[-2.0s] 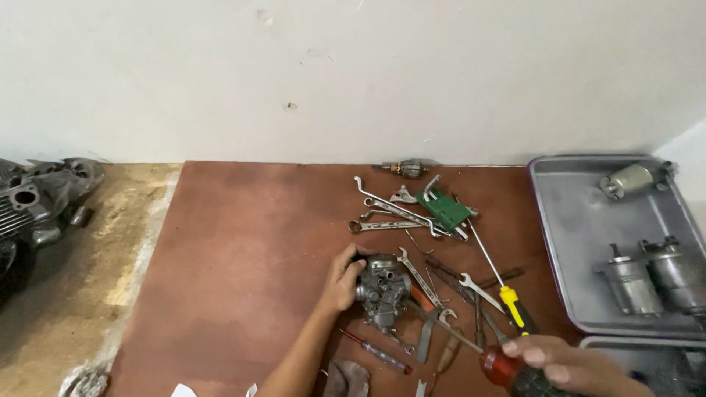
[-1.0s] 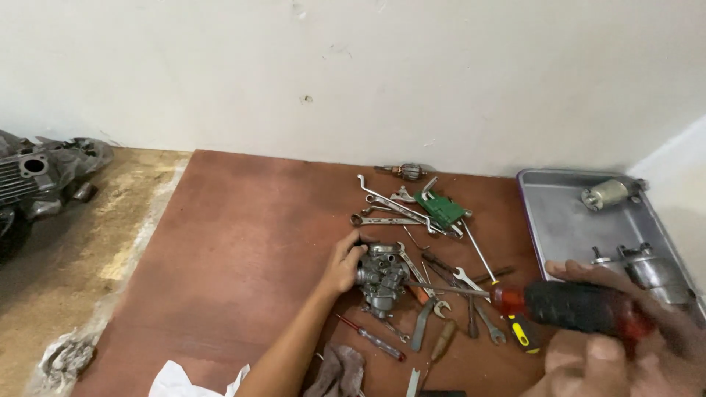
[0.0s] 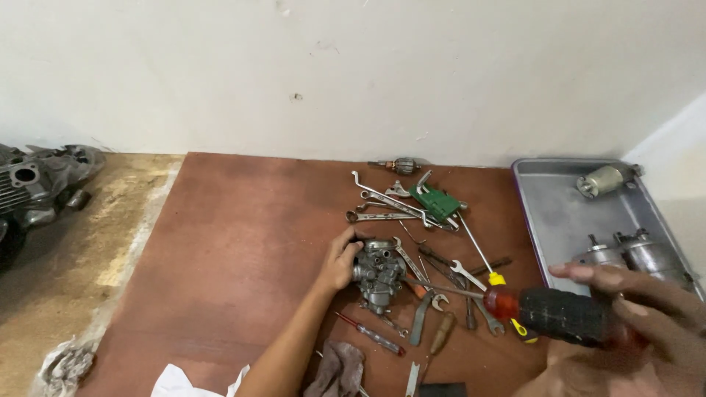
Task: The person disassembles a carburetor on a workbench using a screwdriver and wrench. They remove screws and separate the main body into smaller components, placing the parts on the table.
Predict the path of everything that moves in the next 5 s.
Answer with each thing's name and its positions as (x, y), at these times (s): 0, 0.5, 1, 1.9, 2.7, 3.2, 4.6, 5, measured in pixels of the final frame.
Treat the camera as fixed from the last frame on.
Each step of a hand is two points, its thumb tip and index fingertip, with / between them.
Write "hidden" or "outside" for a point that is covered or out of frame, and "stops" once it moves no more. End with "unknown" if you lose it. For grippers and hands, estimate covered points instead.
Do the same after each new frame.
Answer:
large screwdriver with red and black handle: (502, 302) (537, 322) (505, 311) (569, 315) (562, 339) (509, 334) (491, 318) (482, 309)
left hand: (359, 246)/(369, 240) (358, 247)/(369, 243) (361, 245)/(370, 241) (372, 309)/(396, 273) (362, 276)/(359, 273) (350, 313)/(363, 306) (354, 320)/(343, 299) (354, 320)/(343, 297)
right hand: (623, 304)/(598, 284) (611, 363)/(659, 334) (626, 331)/(641, 311) outside/(701, 310) (618, 367)/(640, 294) (409, 291)/(411, 270) (399, 279)/(403, 275) (390, 276)/(403, 271)

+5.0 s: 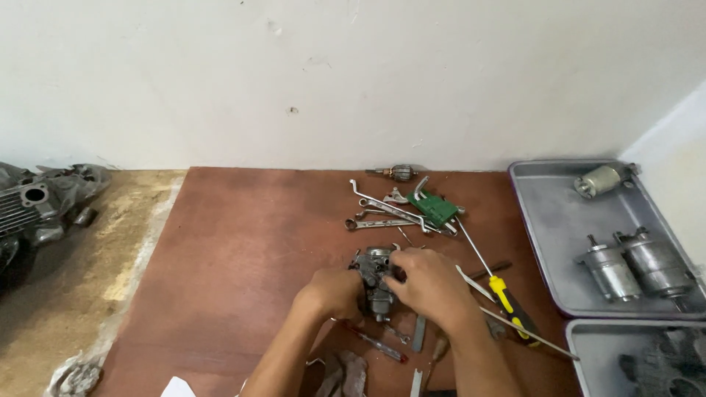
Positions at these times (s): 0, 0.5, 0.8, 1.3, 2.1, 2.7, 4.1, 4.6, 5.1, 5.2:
large screwdriver with red and black handle: (483, 310) (487, 316) (492, 323) (438, 335) (369, 350) stops
left hand: (356, 325)/(345, 303) (347, 328)/(348, 314) (346, 330)/(349, 317) (333, 294)/(330, 296) (332, 281)/(347, 263) (344, 293)/(339, 282) (351, 292)/(337, 284) stops
right hand: (389, 280)/(402, 274) (395, 270)/(398, 253) (396, 269)/(397, 254) (396, 307)/(382, 287) (332, 321)/(337, 311) (386, 275)/(393, 274) (388, 277)/(388, 265) (390, 279)/(396, 274) (392, 276)/(389, 270) (389, 278)/(390, 270)

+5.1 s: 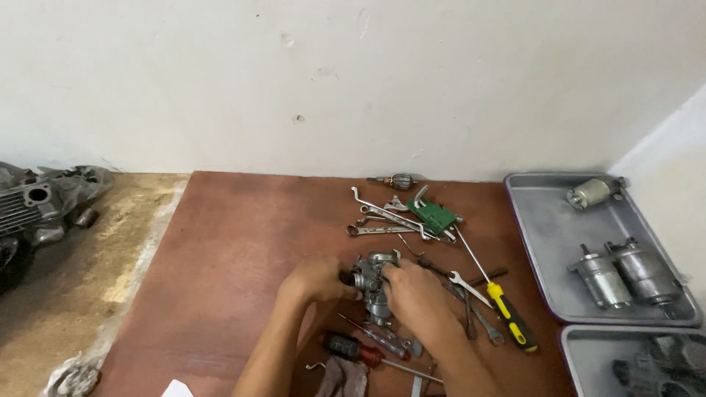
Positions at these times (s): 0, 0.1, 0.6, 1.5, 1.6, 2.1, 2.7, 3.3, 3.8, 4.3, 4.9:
small metal carburetor valve cover: hidden hidden hidden hidden hidden hidden (421, 274) (433, 283) (417, 283) (405, 283) (393, 276)
small black rubber gasket: hidden hidden hidden hidden hidden hidden hidden (433, 283) (417, 284) (405, 284) (393, 277)
left hand: (351, 298)/(339, 289) (350, 298)/(339, 290) (350, 299)/(338, 292) (350, 300)/(338, 293) (351, 299)/(337, 292) (350, 300)/(337, 293) (350, 302)/(339, 288) (367, 286)/(362, 253) (374, 297)/(374, 259) (381, 308)/(387, 258) (387, 299)/(396, 260)
right hand: (391, 284)/(388, 278) (389, 286)/(389, 278) (389, 286)/(390, 279) (390, 289)/(392, 281) (388, 287)/(390, 282) (397, 285)/(396, 279) (425, 278)/(422, 266) (442, 272)/(434, 264) (428, 272)/(421, 265) (418, 272)/(410, 264) (404, 271)/(403, 256)

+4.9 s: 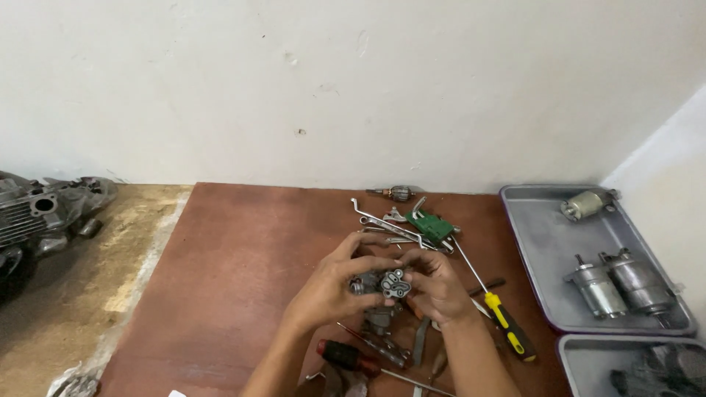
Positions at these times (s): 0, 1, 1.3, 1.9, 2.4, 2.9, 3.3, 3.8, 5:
small metal carburetor valve cover: (395, 283) (380, 273) (378, 272) (378, 272) (377, 272) stops
wooden-handled pick: (438, 362) (438, 362) (438, 362) (438, 362) (438, 362) (438, 362) (438, 362) (444, 359) (483, 260)
small black rubber gasket: (395, 285) (380, 273) (378, 272) (378, 272) (377, 272) stops
left hand: (389, 307)/(398, 268) (381, 298)/(380, 258) (380, 296)/(378, 257) (378, 295)/(376, 257) (377, 295)/(374, 257) (370, 293)/(370, 256) stops
right hand: (405, 279)/(404, 263) (391, 307)/(391, 298) (391, 324)/(389, 319) (380, 334)/(382, 333) (450, 300)/(461, 300) (453, 291)/(459, 291) (470, 282)/(469, 276) (463, 364)/(449, 346) (510, 239)/(490, 228)

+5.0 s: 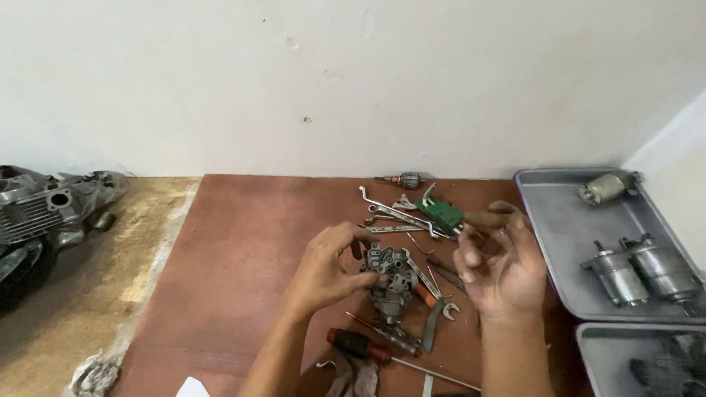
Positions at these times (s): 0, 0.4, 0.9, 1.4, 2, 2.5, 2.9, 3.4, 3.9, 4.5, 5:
small metal carburetor valve cover: (379, 259) (381, 258) (381, 259) (380, 259) (380, 259) (375, 252) (364, 244) (367, 247) (379, 258) (380, 261) (339, 239)
wooden-handled pick: (477, 221) (475, 232) (463, 233) (459, 250) (446, 264) (434, 286) (429, 310) (444, 299) (436, 250) (434, 249) (348, 306)
small black rubber gasket: (379, 259) (381, 258) (381, 259) (380, 259) (380, 259) (375, 252) (364, 245) (367, 248) (377, 259) hidden hidden
left hand: (377, 275)/(379, 240) (382, 278)/(378, 243) (383, 281)/(377, 243) (383, 280)/(377, 245) (383, 282)/(377, 245) (378, 274)/(371, 238) (372, 267)/(361, 230) (376, 271)/(365, 235) (383, 281)/(374, 246) (380, 283)/(374, 247) (350, 261)/(333, 227)
right hand: (518, 219)/(497, 209) (458, 244)/(463, 223) (439, 250)/(456, 235) (426, 261)/(454, 250) (415, 271)/(439, 264) (401, 285)/(428, 278) (386, 288)/(412, 288) (404, 288)/(436, 281) (390, 262)/(394, 250) (423, 263)/(424, 260) (362, 316)/(367, 317)

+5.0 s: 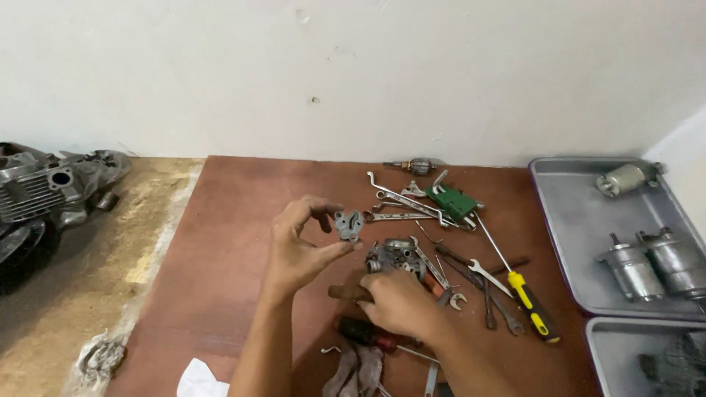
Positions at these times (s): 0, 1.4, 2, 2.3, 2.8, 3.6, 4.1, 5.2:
small metal carburetor valve cover: (349, 225) (359, 232) (359, 232) (380, 244) (392, 250) (401, 250) (394, 246) (400, 248)
wooden-handled pick: (355, 293) (333, 337) stops
flat grey metal scraper blade: (445, 298) hidden (442, 267) (438, 263) (443, 244) (443, 261) (431, 266) (436, 267)
left hand: (359, 247)/(343, 212) (365, 253)/(354, 217) (366, 250)/(354, 217) (380, 261)/(377, 227) (393, 272)/(388, 236) (399, 273)/(396, 231) (408, 266)/(410, 225) (406, 263)/(416, 221)
right hand: (369, 302)/(374, 304) (402, 317)/(400, 316) (457, 290)/(454, 279) (450, 259)/(442, 242) (450, 249)/(443, 233) (429, 248)/(429, 237) (415, 267)/(414, 243) (425, 266)/(424, 251)

